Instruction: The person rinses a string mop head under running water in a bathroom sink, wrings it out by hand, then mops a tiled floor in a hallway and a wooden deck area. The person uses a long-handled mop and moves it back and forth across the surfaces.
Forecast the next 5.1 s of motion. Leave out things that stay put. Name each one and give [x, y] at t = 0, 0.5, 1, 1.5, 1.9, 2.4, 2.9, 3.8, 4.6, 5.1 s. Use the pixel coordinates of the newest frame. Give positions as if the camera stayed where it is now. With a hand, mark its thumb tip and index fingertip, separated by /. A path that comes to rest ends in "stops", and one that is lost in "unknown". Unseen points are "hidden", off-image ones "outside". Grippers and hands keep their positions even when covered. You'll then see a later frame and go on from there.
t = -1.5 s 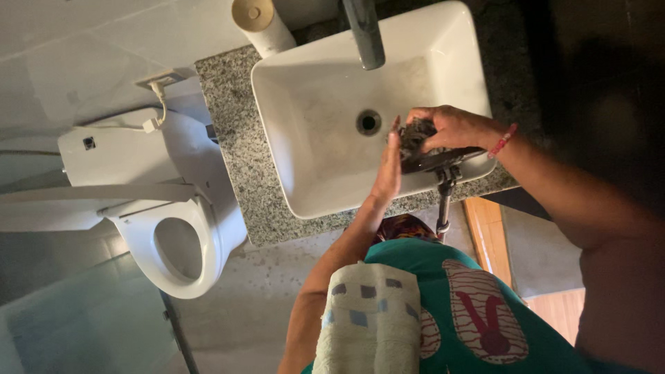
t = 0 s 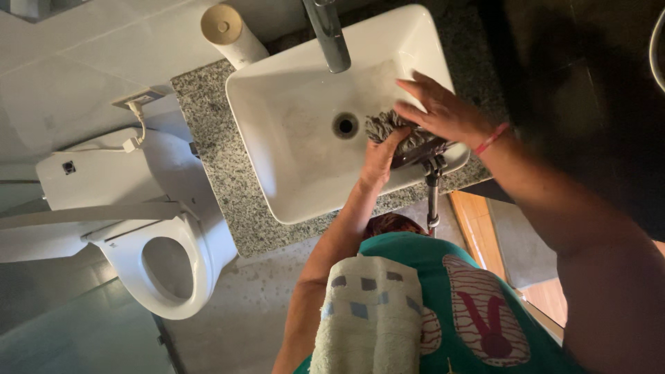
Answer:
long-handled string mop: [410, 143] [402, 144] [415, 145] [403, 154] [399, 157] [397, 153] [383, 156] [373, 160] [383, 162] [411, 166]
left hand: [405, 131]/[403, 120] [392, 115]/[388, 94] [376, 106]/[381, 99] [358, 107]/[366, 102] [358, 118]/[361, 107] [340, 146]/[361, 163] [361, 129]/[389, 135] [368, 125]/[374, 129] [387, 163]/[385, 147] [403, 190]/[407, 171]
right hand: [402, 116]/[401, 95] [395, 160]/[412, 147] [403, 128]/[410, 126] [395, 145]/[394, 148] [394, 141]/[402, 145] [402, 139]/[406, 139] [390, 140]/[398, 148] [381, 143]/[386, 150] [387, 113]/[384, 119] [421, 117]/[394, 145]

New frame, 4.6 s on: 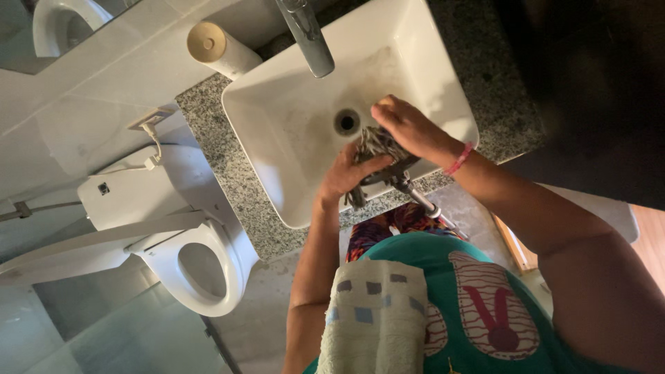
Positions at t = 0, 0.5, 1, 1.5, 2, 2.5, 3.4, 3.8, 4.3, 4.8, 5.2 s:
long-handled string mop: [382, 162] [412, 163] [409, 167] [420, 171] [397, 166] [390, 182] [386, 178] [384, 178] [398, 172] [398, 173] [393, 175]
left hand: [386, 163]/[384, 146] [402, 192]/[405, 172] [394, 200]/[394, 171] [411, 210]/[415, 187] [381, 215]/[376, 187] [375, 210]/[371, 186] [360, 184]/[356, 161] [340, 157]/[362, 155] [366, 138]/[384, 136] [375, 145]/[375, 127] [356, 121]/[360, 125]
right hand: [380, 112]/[380, 116] [420, 108]/[396, 140] [429, 92]/[412, 112] [420, 112]/[378, 134] [389, 111]/[380, 114] [367, 125]/[370, 134] [378, 141]/[379, 145] [385, 136]/[388, 140] [401, 125]/[407, 133] [407, 121]/[403, 132] [393, 115]/[393, 126]

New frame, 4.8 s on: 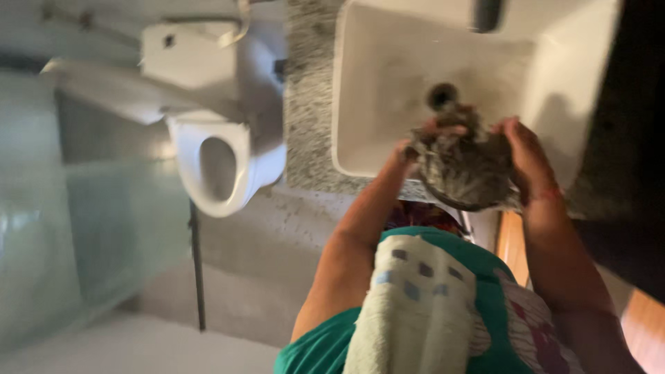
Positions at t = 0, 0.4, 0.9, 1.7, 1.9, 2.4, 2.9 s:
long-handled string mop: [464, 168] [458, 168] [475, 165] [474, 172] [478, 173] [492, 179] [483, 183]
left hand: [459, 129]/[467, 112] [452, 97]/[453, 103] [486, 120]/[501, 100] [475, 132]/[475, 122] [471, 135]/[478, 117] [512, 149]/[506, 110] [500, 150]/[488, 118]
right hand: [508, 122]/[494, 132] [500, 108]/[490, 120] [502, 105]/[495, 122] [485, 146]/[485, 136] [488, 136]/[490, 135] [515, 125]/[504, 138] [509, 120]/[496, 123]

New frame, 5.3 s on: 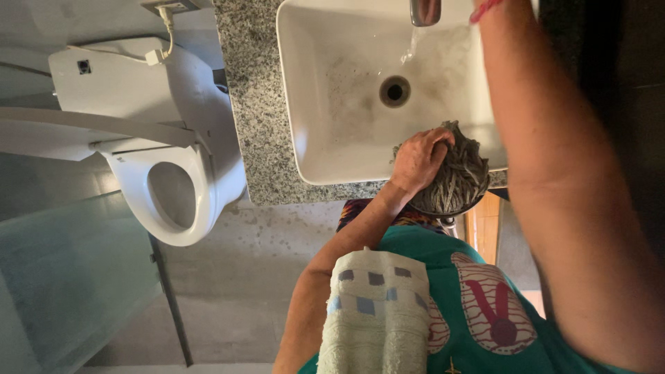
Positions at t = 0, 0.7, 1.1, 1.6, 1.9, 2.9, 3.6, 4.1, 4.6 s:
long-handled string mop: [454, 179] [443, 186] [439, 193] [447, 188] [451, 180] [455, 176] [456, 176] [475, 205] [491, 202]
left hand: [444, 144]/[450, 139] [445, 143]/[450, 131] [444, 147]/[443, 139] [448, 143]/[447, 134] [445, 145]/[451, 137] [446, 142]/[452, 136] [445, 142]/[452, 138] [466, 172]/[472, 168] [500, 157]/[502, 149]
right hand: outside [436, 13]/[413, 18] [384, 29]/[374, 33] [370, 70]/[364, 83] [399, 44]/[395, 53] [487, 22]/[485, 23] [488, 6]/[486, 11] [424, 72]/[427, 91] [395, 23]/[397, 42]

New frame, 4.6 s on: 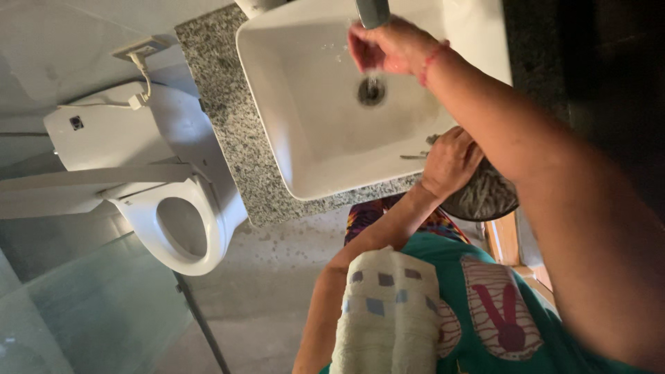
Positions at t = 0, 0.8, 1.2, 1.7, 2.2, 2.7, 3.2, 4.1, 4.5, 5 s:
long-handled string mop: [481, 194] [478, 201] [484, 200] [478, 192] [480, 193] [491, 186] [489, 184] [460, 194] [466, 192] [419, 211]
left hand: [482, 146]/[483, 137] [477, 157]/[474, 149] [478, 156]/[474, 146] [477, 158]/[484, 152] [478, 156]/[482, 145] [478, 154]/[483, 147] [475, 150]/[482, 144] [515, 183]/[519, 182] [564, 210]/[568, 201] [406, 190]/[411, 166]
right hand: [348, 33]/[354, 51] [348, 99]/[342, 106] [345, 109]/[347, 109] outside [364, 35]/[353, 52] [435, 17]/[440, 19] outside [504, 221]/[489, 226] [497, 229]/[493, 234] [590, 259]/[581, 263]

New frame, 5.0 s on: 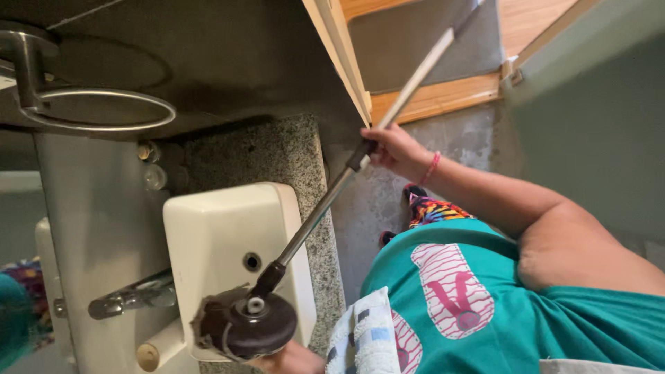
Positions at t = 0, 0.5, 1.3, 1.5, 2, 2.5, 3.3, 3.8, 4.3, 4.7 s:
long-handled string mop: [253, 317] [304, 287] [527, 140] [532, 137] [542, 117] [539, 88] outside outside outside [460, 80]
left hand: [244, 318]/[240, 301] [320, 287]/[313, 278] [388, 166]/[379, 152] [421, 138]/[410, 118] [523, 41]/[514, 9] outside outside outside outside outside
right hand: [366, 132]/[373, 135] [433, 47]/[422, 56] [545, 84]/[558, 87] [538, 102]/[549, 103] [566, 94]/[572, 97] [560, 87]/[566, 84] [528, 10]/[537, 4] outside outside/[505, 1] [450, 44]/[448, 67]

